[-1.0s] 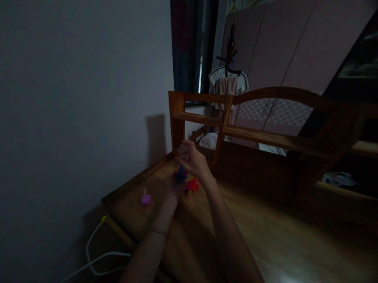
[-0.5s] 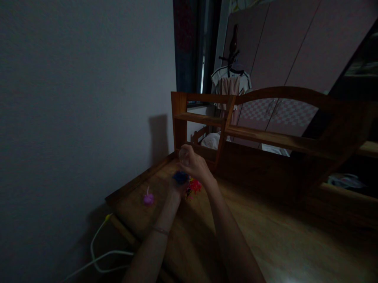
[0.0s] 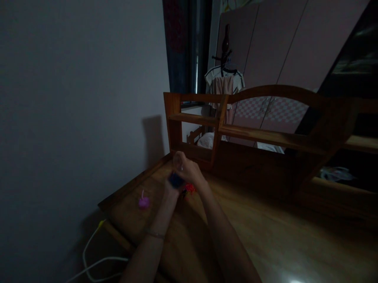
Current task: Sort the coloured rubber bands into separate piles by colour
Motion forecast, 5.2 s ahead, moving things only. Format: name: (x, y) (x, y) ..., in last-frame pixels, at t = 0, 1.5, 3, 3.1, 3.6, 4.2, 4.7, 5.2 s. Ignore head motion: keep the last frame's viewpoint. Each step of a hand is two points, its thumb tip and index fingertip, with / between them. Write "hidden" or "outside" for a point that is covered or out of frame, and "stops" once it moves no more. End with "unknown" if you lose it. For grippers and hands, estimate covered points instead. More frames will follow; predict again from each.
clear plastic bottle: (178, 164) (198, 145) (199, 145) (199, 145) (199, 145) (199, 145) (200, 145) (203, 144)
bunch of coloured rubber bands: (182, 185) (195, 186) (195, 185) (194, 185) (194, 185) (195, 186) (195, 186) (188, 190)
left hand: (174, 168)/(179, 165) (192, 171)/(191, 172) (185, 175)/(187, 166) (183, 174)/(186, 167) (183, 171)/(184, 171) (189, 170)/(186, 176) (183, 170)/(183, 166) (179, 174)/(180, 160)
right hand: (176, 168)/(177, 153) (190, 149)/(200, 132) (193, 149)/(202, 132) (192, 149)/(202, 132) (192, 149)/(202, 132) (193, 149)/(202, 132) (193, 149)/(203, 132) (197, 146)/(207, 131)

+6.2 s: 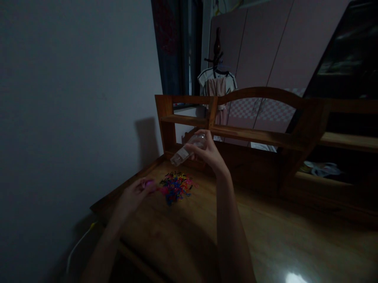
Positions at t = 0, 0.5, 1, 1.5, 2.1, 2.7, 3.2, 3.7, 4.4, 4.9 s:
clear plastic bottle: (189, 149) (176, 152) (174, 151) (167, 151) (176, 148) (174, 154) (148, 177) (132, 195) (123, 193) (129, 195)
pink bottle cap with loop: (148, 185) (157, 171) (152, 162) (145, 168) (151, 154) (153, 167) (138, 192) (128, 208) (111, 210) (119, 209)
left hand: (154, 186)/(153, 184) (155, 171)/(156, 173) (159, 169)/(165, 168) (145, 157)/(153, 174) (163, 165)/(136, 138) (164, 168)/(161, 162) (146, 190)/(140, 187) (134, 204)/(124, 200) (141, 187)/(136, 180) (180, 195)/(176, 177)
right hand: (190, 145)/(197, 135) (177, 154)/(188, 136) (179, 144)/(183, 145) (172, 157)/(180, 139) (182, 141)/(184, 144) (174, 150)/(180, 150) (163, 176)/(171, 160) (172, 200)/(170, 180) (179, 174)/(173, 171) (180, 176)/(174, 170)

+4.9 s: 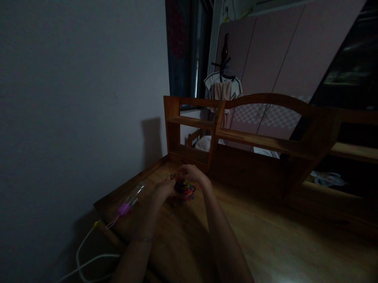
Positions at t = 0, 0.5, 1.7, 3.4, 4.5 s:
left hand: (182, 198)/(179, 179) (179, 185)/(180, 179) (169, 168)/(171, 176) (175, 167)/(182, 171) (173, 169)/(176, 169)
right hand: (184, 178)/(178, 172) (188, 195)/(184, 177) (175, 193)/(174, 180) (179, 178)/(175, 170) (180, 195)/(176, 177)

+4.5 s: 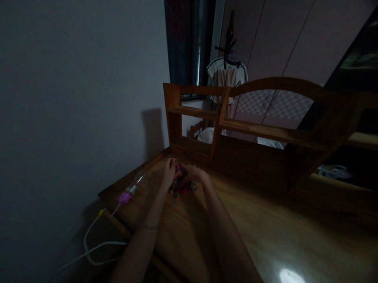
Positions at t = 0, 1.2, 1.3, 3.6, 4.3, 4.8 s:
right hand: (183, 186)/(178, 168) (189, 185)/(185, 172) (185, 189)/(182, 172) (185, 165)/(179, 162) (188, 163)/(182, 161) (183, 169)/(178, 167)

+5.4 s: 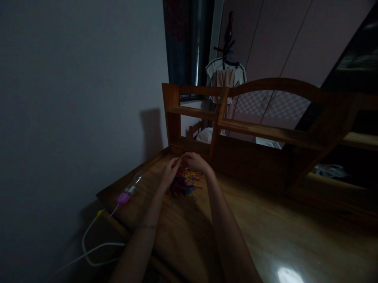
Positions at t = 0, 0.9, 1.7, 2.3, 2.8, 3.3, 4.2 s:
left hand: (181, 161)/(182, 160) (186, 166)/(184, 157) (172, 176)/(171, 176) (184, 164)/(188, 169) (180, 166)/(181, 163) (163, 205)/(167, 203) (161, 213)/(166, 216)
right hand: (186, 160)/(180, 161) (191, 156)/(185, 154) (186, 159)/(187, 159) (176, 170)/(177, 171) (179, 159)/(177, 164) (175, 184)/(176, 177) (174, 168)/(179, 171)

